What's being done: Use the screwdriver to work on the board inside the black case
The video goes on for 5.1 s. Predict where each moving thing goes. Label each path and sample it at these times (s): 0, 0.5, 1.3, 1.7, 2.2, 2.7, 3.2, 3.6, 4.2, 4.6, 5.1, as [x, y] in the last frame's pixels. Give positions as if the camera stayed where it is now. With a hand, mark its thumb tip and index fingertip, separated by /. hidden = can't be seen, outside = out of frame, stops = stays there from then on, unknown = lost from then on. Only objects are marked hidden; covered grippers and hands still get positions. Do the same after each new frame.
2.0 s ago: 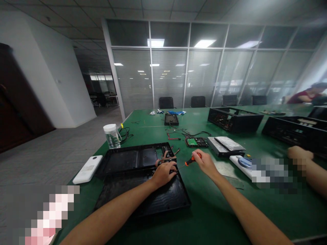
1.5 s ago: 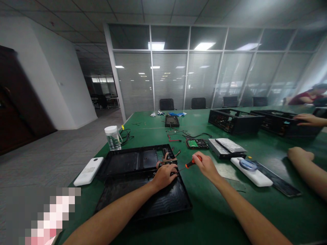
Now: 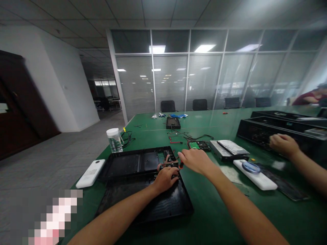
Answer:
orange and black screwdriver: [181, 167] [186, 164] [196, 167] [208, 237] [183, 192] [188, 160] [195, 163] [184, 169] [188, 163] [192, 160] [193, 158]
black case panel with ribbon cables: [138, 164] [138, 164] [138, 164] [138, 164] [138, 164] [138, 194] [136, 197] stops
black case panel with small board: [145, 200] [145, 200] [145, 200] [152, 207] [148, 188] [146, 160] stops
left hand: [177, 180]/[179, 173] [177, 179]/[180, 174] [177, 179]/[180, 175] [148, 176]/[148, 171] [148, 174]/[150, 170] [144, 225]/[147, 221] [155, 185]/[150, 176] [152, 172]/[153, 169] [161, 169]/[163, 169] [171, 172]/[172, 172] [171, 173]/[173, 174]
right hand: [181, 155]/[185, 158] [190, 156]/[191, 159] [193, 170]/[190, 162] [217, 236]/[200, 221] [187, 194]/[185, 190] [187, 166]/[182, 160] [192, 163]/[190, 164] [188, 173]/[185, 173] [186, 165]/[188, 170] [189, 162]/[192, 168] [194, 161]/[195, 160]

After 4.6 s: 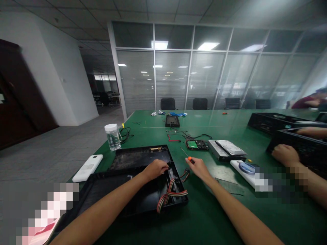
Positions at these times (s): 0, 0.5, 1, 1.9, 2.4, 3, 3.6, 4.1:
orange and black screwdriver: [190, 159] [191, 156] [188, 158] [181, 165] [173, 161] stops
right hand: [187, 160]/[189, 166] [192, 159]/[192, 158] [197, 153]/[198, 156] [189, 158]/[189, 163] [177, 150]/[179, 151] [171, 147]/[178, 149] [170, 148]/[176, 151] [169, 150]/[176, 152]

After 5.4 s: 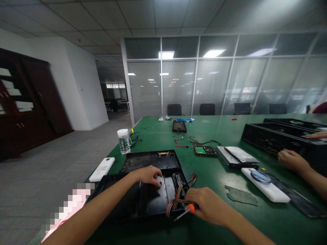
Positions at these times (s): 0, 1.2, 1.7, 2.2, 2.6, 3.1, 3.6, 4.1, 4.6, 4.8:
orange and black screwdriver: [190, 209] hidden [200, 164] [204, 163] [202, 164] [204, 163] [203, 163] [201, 157] [192, 166] [194, 171]
black case panel with ribbon cables: [142, 196] [142, 162] stops
black case panel with small board: [152, 162] [141, 189] [145, 196] stops
left hand: [160, 187]/[161, 178] [144, 217]/[144, 214] [147, 226]/[148, 217] [173, 179]/[175, 180] [175, 181]/[174, 181] [175, 185]/[174, 189] unknown
right hand: [191, 208]/[189, 205] [178, 173]/[172, 168] [200, 167]/[198, 157] [201, 165]/[200, 159] [200, 165]/[198, 161] [201, 163]/[199, 163] [200, 164]/[199, 160] [202, 162]/[203, 158] [202, 162]/[202, 166] [202, 165]/[202, 169]

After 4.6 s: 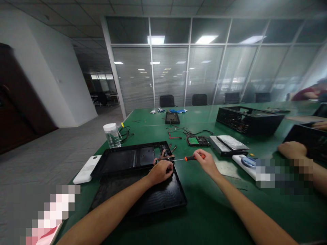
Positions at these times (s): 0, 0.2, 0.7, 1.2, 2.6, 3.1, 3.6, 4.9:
orange and black screwdriver: [186, 159] [188, 163] [186, 164] [179, 163] [176, 160] [184, 157] [206, 149] hidden
black case panel with ribbon cables: [134, 159] [134, 159] [134, 159] [134, 159] [134, 159] [134, 159] [134, 159] [139, 167]
left hand: [172, 172]/[173, 170] [172, 172]/[171, 168] [172, 172]/[171, 169] [172, 173]/[170, 168] [172, 172]/[170, 168] [171, 173]/[171, 170] [175, 179]/[176, 178] [154, 187]/[157, 184]
right hand: [196, 154]/[196, 158] [195, 156]/[195, 161] [193, 157]/[194, 161] [181, 155]/[185, 158] [172, 151]/[179, 153] [189, 149]/[190, 155] [201, 156]/[203, 156] unknown

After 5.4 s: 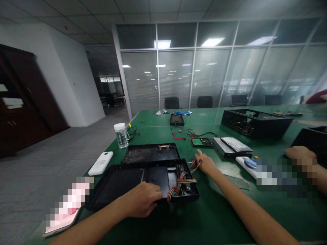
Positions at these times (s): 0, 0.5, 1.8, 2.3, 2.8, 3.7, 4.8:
orange and black screwdriver: [194, 162] [187, 160] [193, 155] [193, 155] [190, 156] [185, 157] [185, 157]
black case panel with ribbon cables: [144, 184] [140, 178] stops
left hand: [155, 206]/[160, 203] [159, 171]/[159, 169] [171, 160]/[172, 162] [172, 161]/[174, 159] [172, 163]/[175, 164] stops
right hand: [197, 160]/[195, 158] [187, 160]/[187, 161] [190, 155]/[192, 161] [190, 155]/[192, 161] unknown

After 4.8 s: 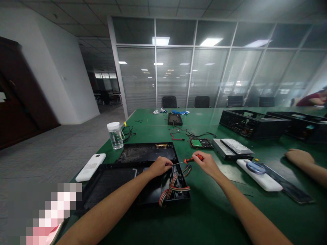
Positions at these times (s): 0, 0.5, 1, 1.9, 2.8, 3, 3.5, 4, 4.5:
orange and black screwdriver: [185, 161] [178, 159] [176, 156] [176, 157] [184, 158] [195, 156] [218, 159] [192, 206] [213, 229]
black case panel with ribbon cables: [136, 185] [136, 185] [136, 185] [136, 185] [136, 185] [136, 185] [136, 185] [133, 188] [151, 196]
left hand: [171, 168]/[173, 167] [171, 168]/[173, 168] [171, 168]/[173, 168] [170, 168]/[173, 168] [169, 168]/[173, 168] [170, 167]/[172, 167] [163, 162]/[165, 163] [156, 167]/[155, 169] [156, 165]/[156, 164]
right hand: [194, 157]/[193, 159] [179, 153]/[184, 153] [177, 147]/[180, 146] [175, 147]/[180, 149] [186, 156]/[190, 159] [205, 155]/[203, 160] [207, 155]/[209, 161] [188, 199]/[189, 196] [209, 218]/[208, 218]

